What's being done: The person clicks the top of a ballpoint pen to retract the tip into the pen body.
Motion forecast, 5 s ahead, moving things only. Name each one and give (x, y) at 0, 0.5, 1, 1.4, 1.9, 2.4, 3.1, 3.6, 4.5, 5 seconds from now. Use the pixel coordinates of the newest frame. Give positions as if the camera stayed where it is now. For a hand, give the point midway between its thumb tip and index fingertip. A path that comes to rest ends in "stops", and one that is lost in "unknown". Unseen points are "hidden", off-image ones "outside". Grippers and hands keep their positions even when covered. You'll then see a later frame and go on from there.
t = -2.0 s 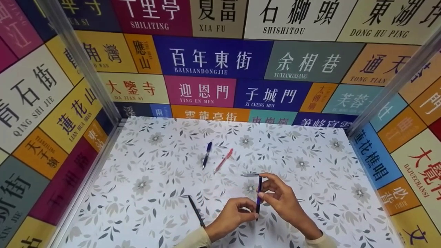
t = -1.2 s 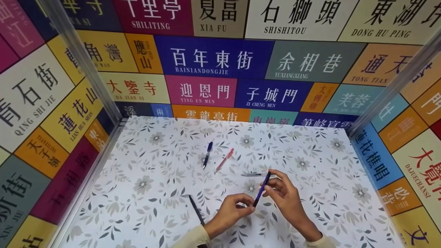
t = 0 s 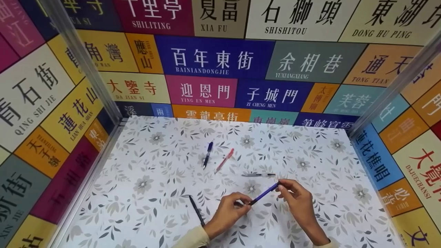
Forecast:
purple pen with black grip: (265, 194) (265, 197) (266, 198) (268, 199) (271, 200) stops
left hand: (256, 201) (256, 202) (257, 202) (258, 201) (261, 201) (263, 201) (263, 201) (263, 201) (260, 193) (256, 187)
right hand: (282, 180) (283, 186) (285, 189) (287, 190) (289, 191) (292, 193) (290, 195) (290, 196) (293, 189) (291, 187)

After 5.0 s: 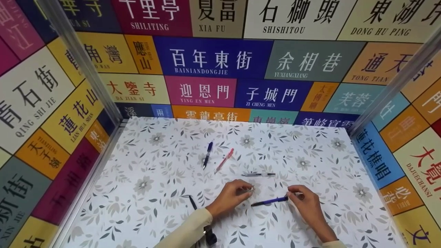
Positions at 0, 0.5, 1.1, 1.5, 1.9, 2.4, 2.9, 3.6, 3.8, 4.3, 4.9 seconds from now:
left hand: (256, 187) (251, 182) (248, 176) (249, 172) (252, 172) (253, 172) (254, 173) (254, 172) (254, 172) (254, 174) (255, 180)
right hand: (291, 187) (290, 185) (284, 182) (282, 179) (282, 177) (279, 173) stops

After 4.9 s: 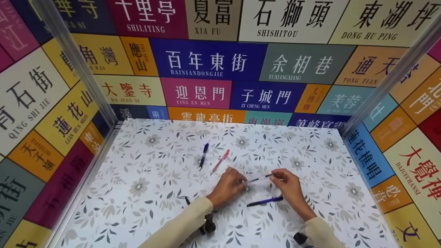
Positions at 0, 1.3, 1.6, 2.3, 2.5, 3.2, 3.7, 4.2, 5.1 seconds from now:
clear gray pen: (259, 178) (260, 185) (260, 185) (259, 186) stops
left hand: (251, 180) (258, 192) (259, 193) (260, 197) stops
right hand: (275, 172) (271, 169) (271, 170) (267, 172) (265, 172) (262, 174) stops

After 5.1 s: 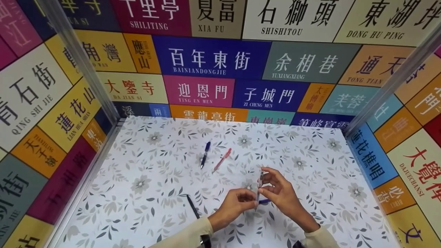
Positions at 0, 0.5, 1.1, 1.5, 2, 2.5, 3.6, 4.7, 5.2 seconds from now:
left hand: (262, 198) (261, 198) (256, 191) (254, 189) (253, 187) (251, 186) (254, 186) stops
right hand: (264, 176) (265, 175) (274, 171) (276, 173) (279, 176) (279, 179) (281, 180) stops

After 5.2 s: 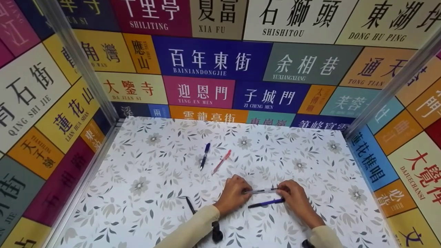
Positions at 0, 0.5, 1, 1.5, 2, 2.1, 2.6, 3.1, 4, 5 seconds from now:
left hand: (256, 189) (256, 189) (255, 188) (247, 180) (239, 173) (237, 172) (227, 166) (224, 165) stops
right hand: (281, 186) (281, 186) (281, 186) (282, 185) (281, 181) (281, 181) (277, 179) (276, 179) (268, 177) (261, 174)

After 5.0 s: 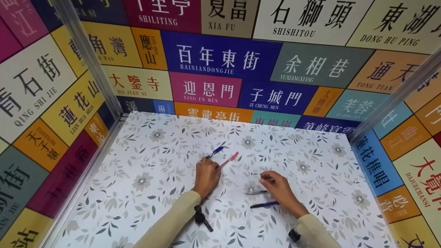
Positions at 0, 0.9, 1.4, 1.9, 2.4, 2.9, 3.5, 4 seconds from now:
red pen: (228, 161) (241, 167) (246, 172) (250, 174) (252, 176) (255, 177) (259, 180) (262, 181)
left hand: (224, 165) (234, 170) (239, 175) (242, 178) (245, 181) (249, 184) (252, 189) (256, 192)
right hand: (265, 174) (264, 170) (264, 167) (266, 166) (267, 166) (270, 166) (273, 169) (275, 170)

